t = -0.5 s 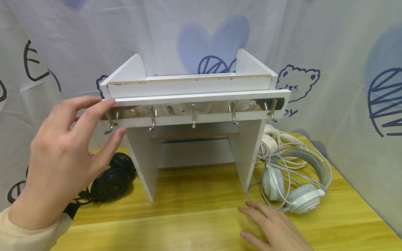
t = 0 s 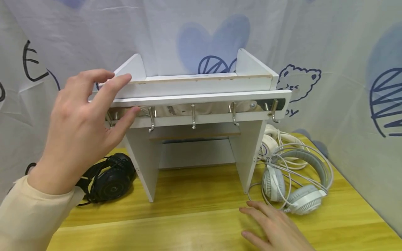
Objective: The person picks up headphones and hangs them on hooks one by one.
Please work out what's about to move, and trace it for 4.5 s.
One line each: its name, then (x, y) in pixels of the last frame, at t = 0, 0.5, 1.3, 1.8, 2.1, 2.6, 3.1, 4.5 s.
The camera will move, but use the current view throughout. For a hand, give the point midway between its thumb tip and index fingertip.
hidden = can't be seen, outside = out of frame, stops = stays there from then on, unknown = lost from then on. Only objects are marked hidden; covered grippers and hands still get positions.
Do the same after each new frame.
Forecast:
left hand: (136, 96) (149, 98) (153, 98) (154, 98) stops
right hand: (237, 215) (237, 217) (239, 211) (257, 190) (270, 177) (296, 150) (307, 142) (303, 154)

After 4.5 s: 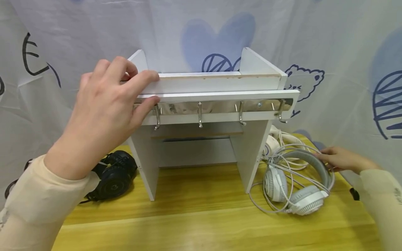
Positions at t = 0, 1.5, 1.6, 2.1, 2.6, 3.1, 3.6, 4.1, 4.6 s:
gray headset with microphone: (298, 180) (300, 181) (301, 181) (308, 184) (319, 188) (330, 195) (337, 207) hidden hidden
right hand: (305, 154) (304, 139) (305, 139) (304, 138) (306, 140) (314, 142) (310, 148) (303, 149) (296, 141)

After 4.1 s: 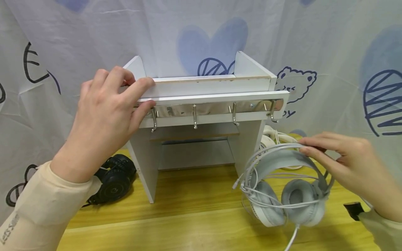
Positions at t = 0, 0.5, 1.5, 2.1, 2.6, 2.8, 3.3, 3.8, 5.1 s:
gray headset with microphone: (286, 186) (276, 180) (269, 165) (269, 162) (264, 157) (267, 158) (266, 157) (268, 157) (269, 158)
right hand: (295, 147) (288, 140) (282, 120) (280, 119) (281, 119) (282, 120) (283, 120) (287, 120) (301, 119)

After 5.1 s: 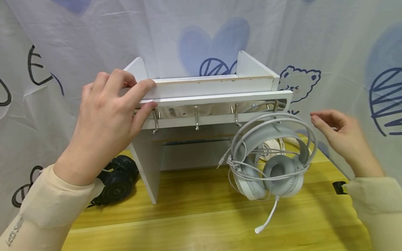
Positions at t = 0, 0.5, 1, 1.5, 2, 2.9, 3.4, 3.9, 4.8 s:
right hand: (304, 119) (308, 129) (307, 141) (307, 147) (302, 156) (301, 156) (297, 154) (299, 155) (302, 157)

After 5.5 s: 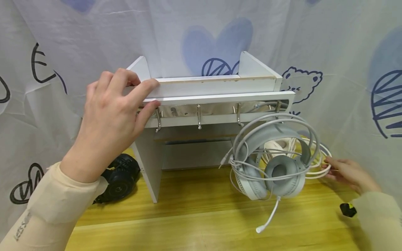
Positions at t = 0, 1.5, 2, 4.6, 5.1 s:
cream white headset: (297, 153) (318, 151) (323, 155) hidden hidden
right hand: (316, 159) (333, 136) (337, 133) unknown

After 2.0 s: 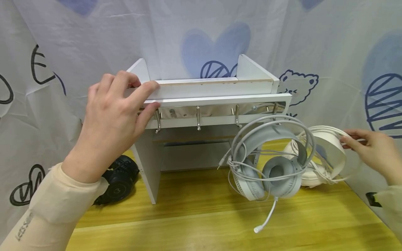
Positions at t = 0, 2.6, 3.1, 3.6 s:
cream white headset: (319, 156) hidden hidden (338, 203)

